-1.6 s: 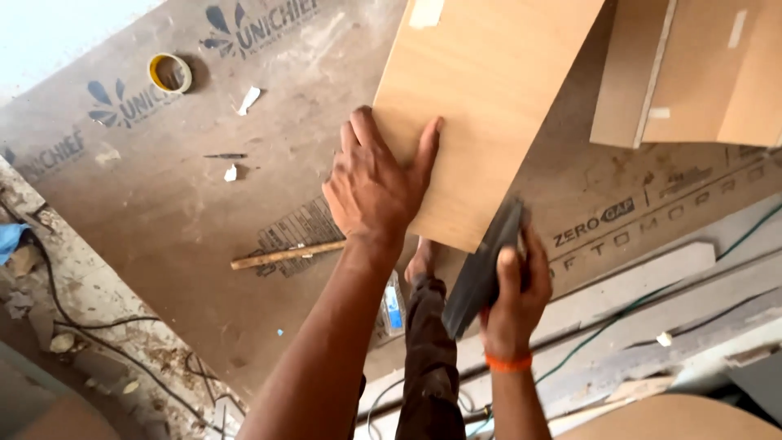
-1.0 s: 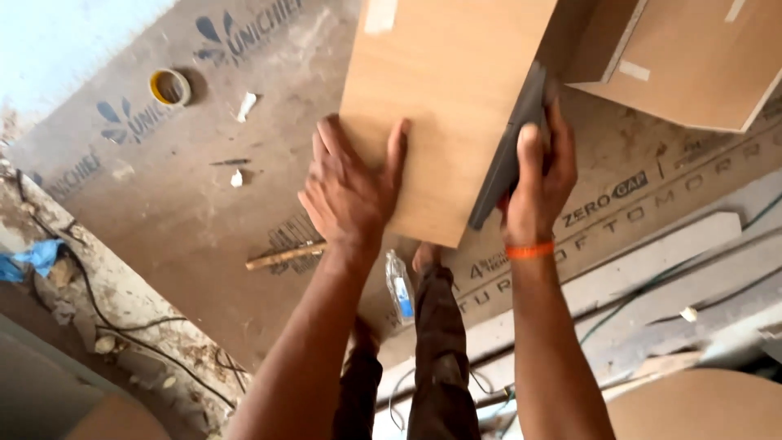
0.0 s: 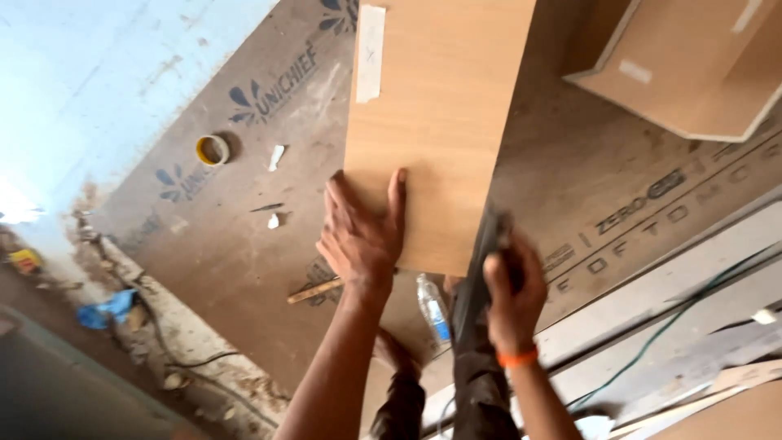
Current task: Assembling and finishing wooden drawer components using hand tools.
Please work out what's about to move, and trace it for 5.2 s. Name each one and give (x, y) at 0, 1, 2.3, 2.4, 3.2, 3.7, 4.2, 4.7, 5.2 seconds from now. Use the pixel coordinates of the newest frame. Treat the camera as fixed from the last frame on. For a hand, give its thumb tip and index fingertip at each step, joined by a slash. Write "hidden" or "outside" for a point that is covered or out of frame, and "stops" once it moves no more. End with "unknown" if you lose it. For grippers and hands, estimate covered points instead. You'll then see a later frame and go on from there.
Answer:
wooden drawer with white interior: (434, 116) (462, 168) (442, 132) (434, 130) (429, 101) (428, 75) (436, 71) (449, 60) (437, 65)
black hand sanding block: (480, 275) (575, 423) (494, 248) (477, 247) (469, 236) (469, 224) (482, 185) (504, 145) (524, 79)
left hand: (400, 170)/(342, 175) (512, 353)/(516, 324) (465, 161)/(429, 113) (457, 153)/(422, 106) (447, 165)/(415, 116) (444, 167)/(413, 117) (443, 179)/(415, 130) (442, 186)/(418, 137) (437, 191)/(411, 145)
right hand: (497, 215)/(508, 187) (588, 412)/(591, 394) (500, 244)/(511, 205) (488, 240)/(501, 205) (475, 226)/(493, 197) (480, 204)/(494, 181) (502, 156)/(504, 161) (524, 111)/(529, 104) (537, 63)/(534, 76)

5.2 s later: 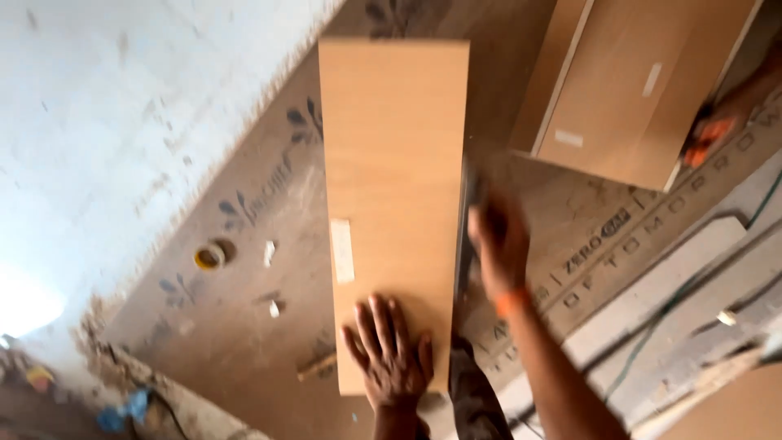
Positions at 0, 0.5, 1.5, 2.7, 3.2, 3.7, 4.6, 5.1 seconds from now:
wooden drawer with white interior: (396, 214) (386, 244) (395, 225) (453, 211) (444, 250) (397, 260) (335, 261) (358, 232)
black hand sanding block: (470, 226) (467, 136) (494, 355) (530, 410) (505, 425) (490, 411) (457, 381) (430, 267)
left hand: (427, 328)/(391, 297) (422, 339)/(387, 311) (434, 333)/(399, 310) (466, 316)/(482, 301) (450, 280)/(459, 276) (414, 263)/(428, 260) (410, 123)/(371, 63) (404, 151)/(374, 104)
right hand: (476, 215)/(479, 218) (482, 119)/(493, 91) (515, 347)/(510, 332) (550, 397)/(544, 379) (524, 421)/(522, 407) unknown

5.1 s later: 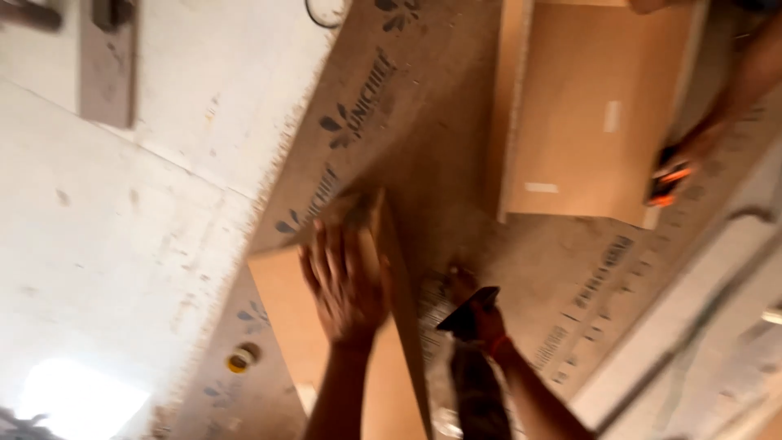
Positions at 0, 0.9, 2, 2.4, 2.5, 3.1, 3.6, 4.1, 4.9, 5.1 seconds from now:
wooden drawer with white interior: (348, 342) (377, 201) (381, 321) (468, 291) (472, 295) (398, 318) (352, 325) (382, 307) (394, 281) (388, 283)
black hand sanding block: (468, 313) (475, 168) hidden hidden hidden hidden (514, 159) stops
left hand: (385, 256)/(350, 224) (427, 201)/(391, 174) (393, 343)/(366, 332) (529, 423)/(520, 435) (513, 421)/(511, 439) (295, 360)/(290, 354) (364, 315)/(347, 302) (462, 265)/(455, 250) stops
right hand: (471, 300)/(471, 304) (462, 159)/(464, 157) (436, 199)/(421, 183) (446, 182)/(478, 171) (455, 181)/(487, 170) (521, 285)/(535, 290) (496, 334)/(501, 322) (493, 354)/(499, 337) (502, 331)/(494, 315) (497, 298)/(487, 284)

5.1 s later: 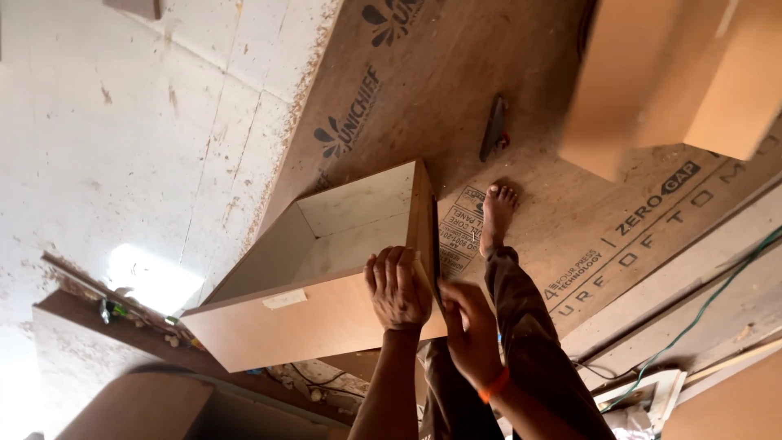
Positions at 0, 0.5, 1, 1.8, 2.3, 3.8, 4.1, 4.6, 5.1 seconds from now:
wooden drawer with white interior: (328, 275) (303, 290) (347, 268) (311, 299) (315, 349) (342, 365) (363, 358) (369, 341) (314, 325)
left hand: (413, 265)/(409, 248) (410, 262)/(397, 249) (449, 237)/(439, 232) (441, 260)/(431, 248) (439, 350)/(426, 342) outside/(318, 411) outside/(339, 425) (375, 439)/(358, 420) (326, 379)/(297, 364)
right hand: (445, 304)/(437, 287) (424, 273)/(421, 255) (498, 185)/(480, 189) (497, 221)/(465, 228) (484, 307)/(452, 308) (518, 362)/(485, 351) (537, 368)/(510, 352) (466, 412)/(468, 377) (418, 352)/(431, 310)

